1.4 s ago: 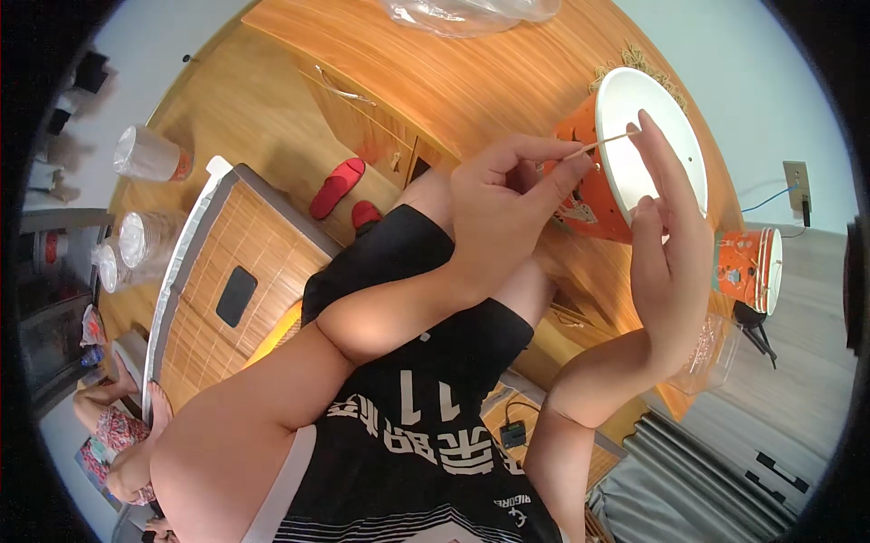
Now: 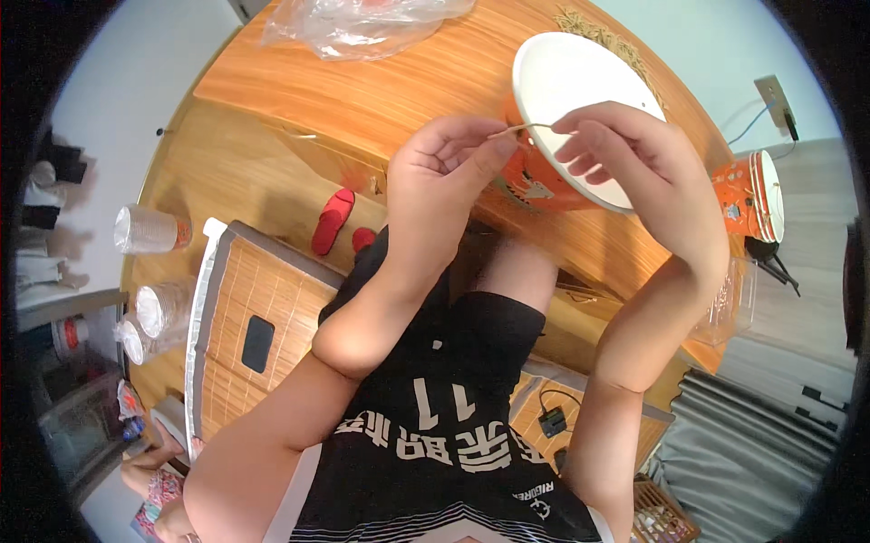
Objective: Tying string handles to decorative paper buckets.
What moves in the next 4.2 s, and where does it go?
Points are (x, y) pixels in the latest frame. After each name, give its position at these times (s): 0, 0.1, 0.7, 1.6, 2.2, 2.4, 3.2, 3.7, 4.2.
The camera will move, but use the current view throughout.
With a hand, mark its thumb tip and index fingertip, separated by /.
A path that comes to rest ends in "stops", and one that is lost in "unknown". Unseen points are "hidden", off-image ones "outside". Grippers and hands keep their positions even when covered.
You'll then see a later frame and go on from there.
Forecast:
tan string handle: (522, 126) (517, 125) (522, 120) (525, 154) (525, 152) (530, 153) (510, 161) (514, 177) (522, 177)
left hand: (506, 145)/(500, 131) (503, 143)/(496, 127) (510, 145)/(501, 136) (526, 172)/(519, 159) (516, 161)/(507, 155) (523, 164)/(516, 157) (511, 152)/(503, 142) (507, 163)/(505, 151) (510, 173)/(514, 159)
right hand: (583, 144)/(563, 141) (594, 146)/(564, 134) (575, 158)/(543, 122) (552, 156)/(534, 124) (555, 169)/(534, 119) (573, 169)/(559, 125) (604, 297)/(631, 274) (581, 154)/(556, 131) (564, 149)/(549, 135)

